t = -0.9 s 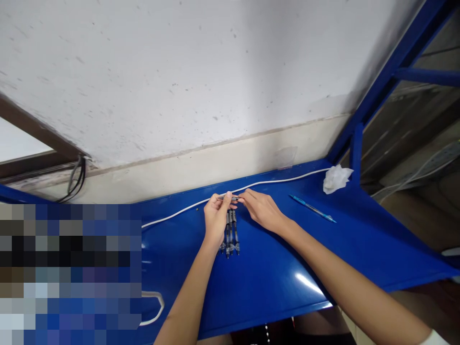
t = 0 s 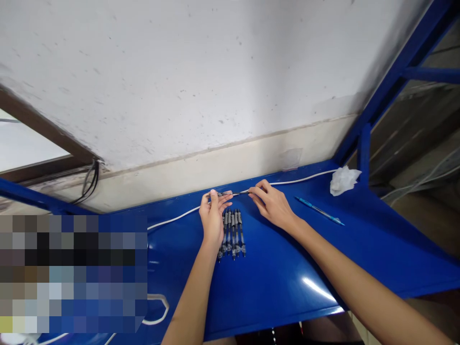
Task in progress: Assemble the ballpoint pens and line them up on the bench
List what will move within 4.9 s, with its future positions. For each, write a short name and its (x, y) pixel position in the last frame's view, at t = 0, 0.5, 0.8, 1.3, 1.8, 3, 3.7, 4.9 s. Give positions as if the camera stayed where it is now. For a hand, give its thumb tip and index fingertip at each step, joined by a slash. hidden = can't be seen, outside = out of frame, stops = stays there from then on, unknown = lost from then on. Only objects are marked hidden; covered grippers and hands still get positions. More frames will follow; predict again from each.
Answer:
black and clear ballpoint pen: (241, 193) (240, 196) (243, 197) (243, 199) (243, 199) (244, 199) (242, 197) (276, 191)
left hand: (214, 189)/(218, 194) (231, 192)/(230, 195) (239, 196)/(238, 195) (241, 198)/(240, 195) (239, 198)/(236, 191) (236, 197)/(232, 192) (232, 196)/(227, 190) (213, 193)/(217, 193)
right hand: (252, 196)/(249, 193) (248, 201)/(245, 197) (247, 203)/(247, 201) (247, 204)/(246, 200) (248, 203)/(248, 203) (248, 203)/(245, 203) (247, 199)/(249, 206) (294, 170)/(292, 187)

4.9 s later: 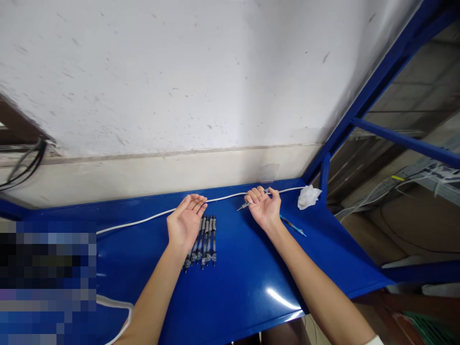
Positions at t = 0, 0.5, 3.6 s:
black and clear ballpoint pen: (253, 200) (240, 185) (221, 246)
light blue ballpoint pen: (292, 225) (292, 225) (227, 195)
left hand: (189, 196)/(194, 197) (177, 194)/(184, 195) (262, 233)/(272, 228)
right hand: (270, 182)/(266, 198) (255, 183)/(241, 192) (227, 200)/(224, 202)

